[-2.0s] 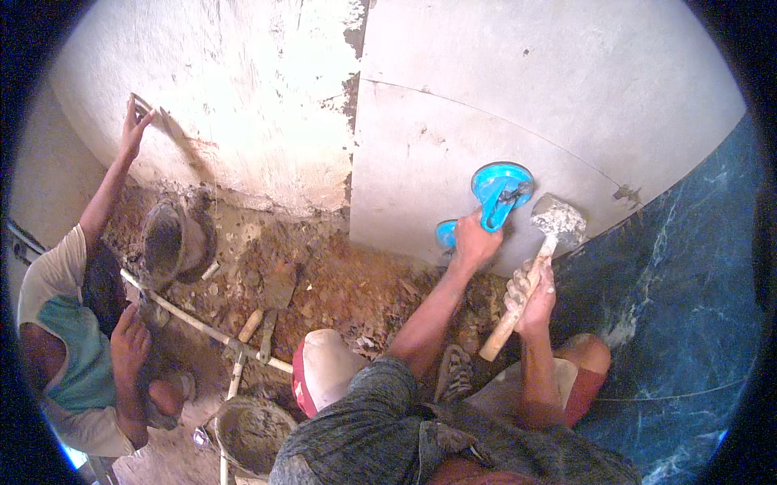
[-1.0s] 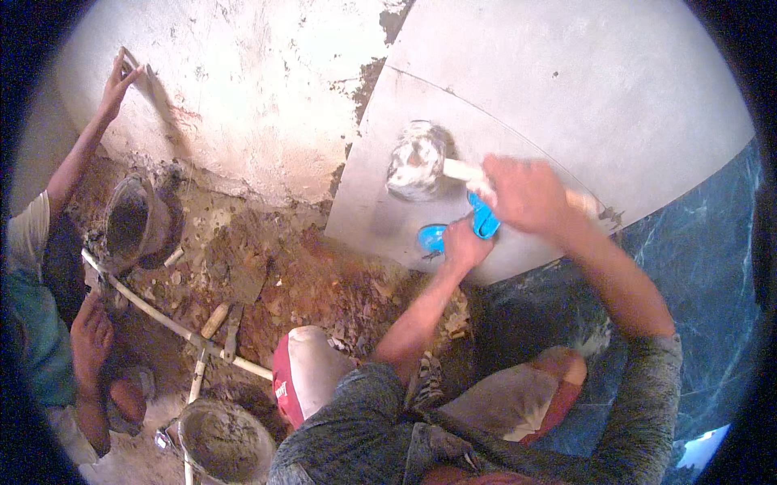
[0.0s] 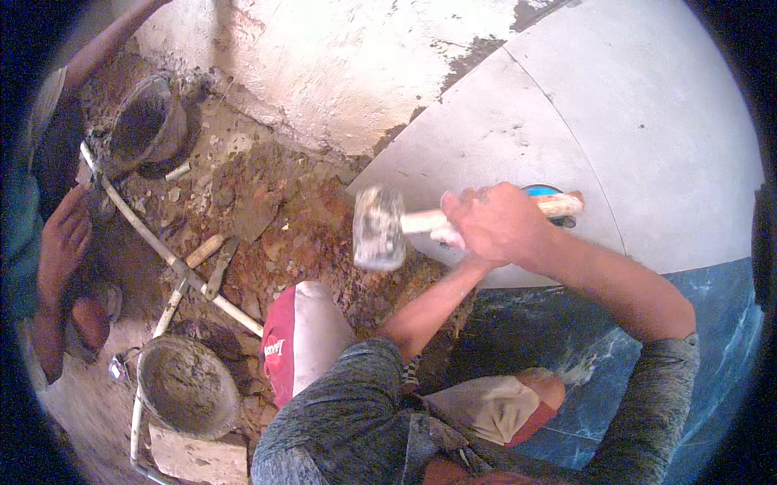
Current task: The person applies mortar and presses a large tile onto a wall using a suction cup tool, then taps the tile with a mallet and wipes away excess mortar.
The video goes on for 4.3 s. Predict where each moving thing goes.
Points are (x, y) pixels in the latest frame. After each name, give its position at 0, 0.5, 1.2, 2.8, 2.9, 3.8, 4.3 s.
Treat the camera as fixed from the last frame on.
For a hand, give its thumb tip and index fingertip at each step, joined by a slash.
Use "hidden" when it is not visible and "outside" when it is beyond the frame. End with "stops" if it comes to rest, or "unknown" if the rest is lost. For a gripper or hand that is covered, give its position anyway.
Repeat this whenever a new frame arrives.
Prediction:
rubber mallet with wooden handle: (421, 222) (447, 178) (469, 168) (514, 271) (517, 278) (508, 314) hidden
left hand: (528, 230)/(525, 207) (528, 235)/(525, 213) (523, 243)/(515, 225) (509, 249)/(503, 242) (510, 249)/(505, 242) (537, 148)/(527, 94) (579, 238)/(596, 189)
right hand: (468, 226)/(473, 201) (473, 198)/(480, 182) (510, 205)/(522, 183) (526, 296)/(546, 283) (528, 300)/(547, 289) (505, 331)/(497, 343) (415, 348)/(421, 340)

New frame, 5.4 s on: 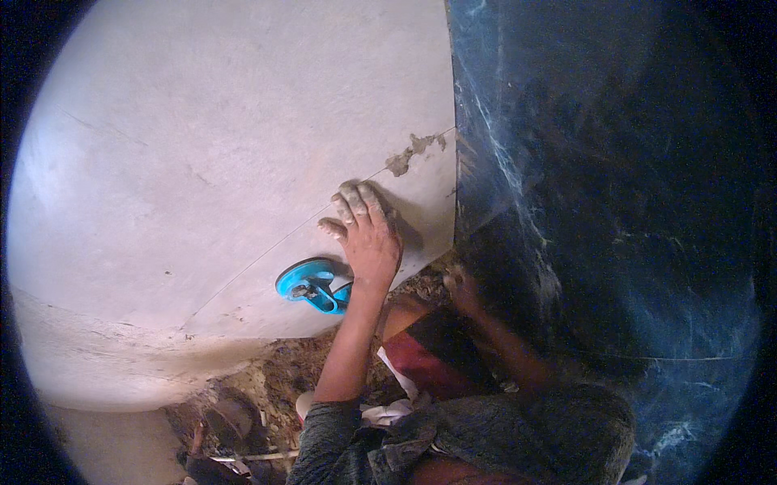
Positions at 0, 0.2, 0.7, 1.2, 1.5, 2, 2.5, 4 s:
right hand: (444, 283)/(454, 268) (422, 234)/(440, 208) (430, 201)/(440, 179) (457, 169)/(437, 172) (437, 176)/(423, 167) (419, 173)/(437, 132) (375, 199)/(387, 161) (332, 372)/(323, 359)

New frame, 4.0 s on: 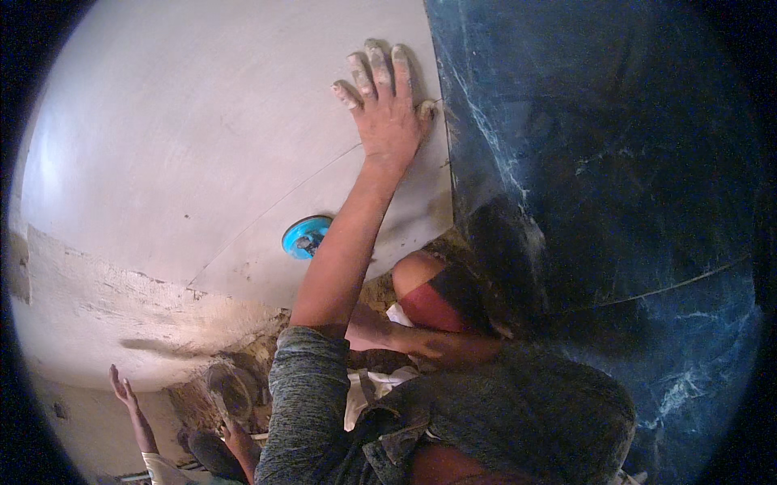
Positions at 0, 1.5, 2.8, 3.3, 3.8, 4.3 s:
left hand: (437, 106)/(401, 51) (300, 254)/(240, 239) (213, 287)/(183, 290) (219, 298)/(197, 295) (267, 326)/(260, 322) (279, 326)/(274, 321)
right hand: (335, 332)/(327, 318) (344, 312)/(346, 294) (348, 345)/(347, 328) (336, 344)/(332, 336) (355, 335)/(355, 326) (357, 348)/(353, 341)

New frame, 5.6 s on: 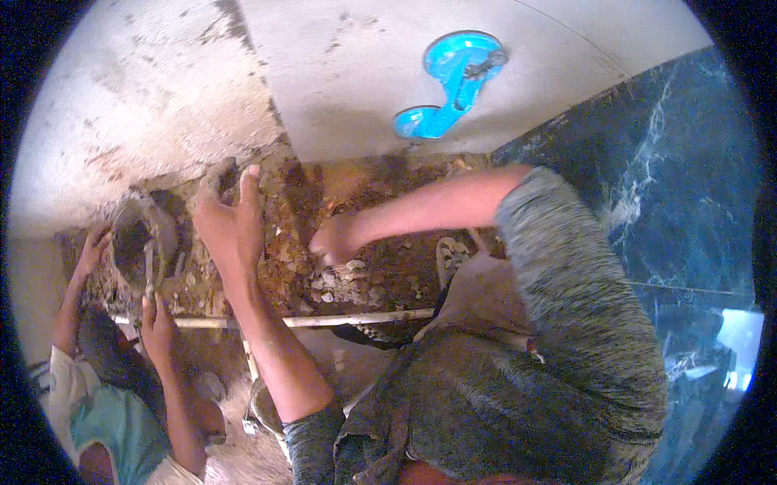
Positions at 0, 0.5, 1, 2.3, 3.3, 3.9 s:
rubber mallet with wooden handle: hidden (469, 231) (469, 231) (469, 231) (452, 238) (468, 272)
left hand: (248, 165)/(228, 163) (374, 162)/(360, 147) (400, 222)/(393, 209) (460, 200)/(456, 190) (470, 210)/(475, 207) (471, 207)/(482, 203)
right hand: (329, 258)/(325, 248) (490, 203)/(496, 199) (474, 207)/(475, 204) (461, 218)/(464, 212) (443, 260)/(453, 252) (458, 283)/(456, 278)

